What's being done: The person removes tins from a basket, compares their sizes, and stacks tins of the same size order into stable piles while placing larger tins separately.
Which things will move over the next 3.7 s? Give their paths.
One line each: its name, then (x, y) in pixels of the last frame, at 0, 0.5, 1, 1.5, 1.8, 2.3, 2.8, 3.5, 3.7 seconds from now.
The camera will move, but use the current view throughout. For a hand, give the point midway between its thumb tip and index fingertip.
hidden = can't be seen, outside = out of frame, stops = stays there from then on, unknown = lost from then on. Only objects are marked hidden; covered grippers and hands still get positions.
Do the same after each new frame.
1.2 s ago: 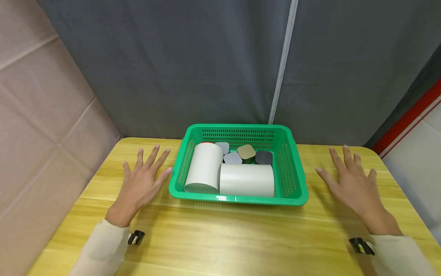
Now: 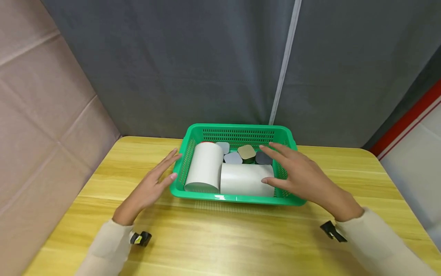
large white cylindrical tin: (247, 180) (247, 180) (247, 180) (245, 180) (246, 179) (247, 180) (249, 178) (250, 172) (251, 168)
right hand: (262, 165) (243, 173) (236, 180) (234, 183) (232, 185) (233, 185) (235, 184) (242, 173) (244, 169)

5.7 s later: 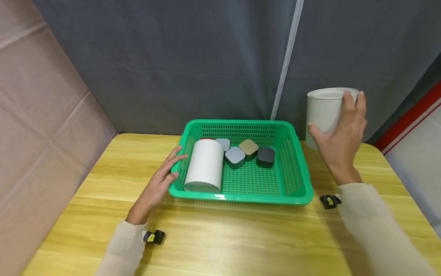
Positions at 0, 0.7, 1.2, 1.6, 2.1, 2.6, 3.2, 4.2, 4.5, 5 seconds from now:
large white cylindrical tin: (329, 119) (325, 131) (325, 133) (324, 135) (323, 135) stops
right hand: (332, 107) (328, 121) (328, 123) (326, 125) (324, 128) (319, 131) (318, 132) (319, 132) (319, 131) (323, 132)

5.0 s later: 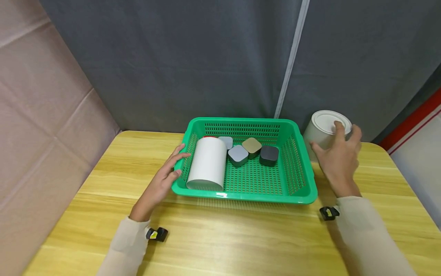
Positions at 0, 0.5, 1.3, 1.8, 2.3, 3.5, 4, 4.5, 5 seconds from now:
small black square tin: (269, 156) (269, 156) (269, 156) (269, 156) (269, 156) (268, 157) (265, 159) (263, 162) (263, 163)
right hand: (328, 132) (323, 131) (295, 130) (280, 133) (270, 140) (265, 152) (261, 160) stops

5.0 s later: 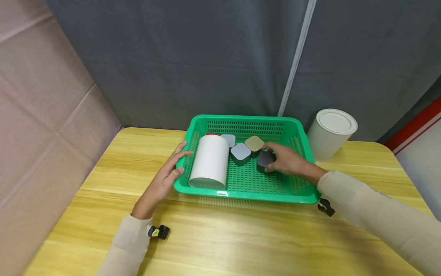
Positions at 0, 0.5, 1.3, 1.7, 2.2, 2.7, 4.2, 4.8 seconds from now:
small black square tin: (266, 162) (266, 160) (285, 149) (304, 151) (332, 153) (333, 164) (327, 168) (326, 168)
right hand: (264, 161) (264, 159) (285, 147) (304, 147) (334, 150) (336, 161) (325, 167) (328, 167)

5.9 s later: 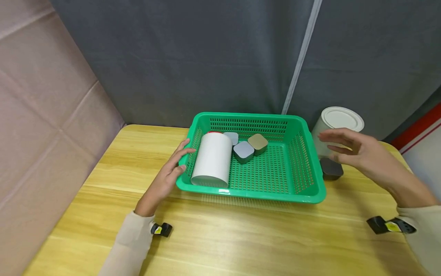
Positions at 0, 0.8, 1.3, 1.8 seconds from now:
right hand: (327, 145) (281, 126) (264, 123) (257, 122)

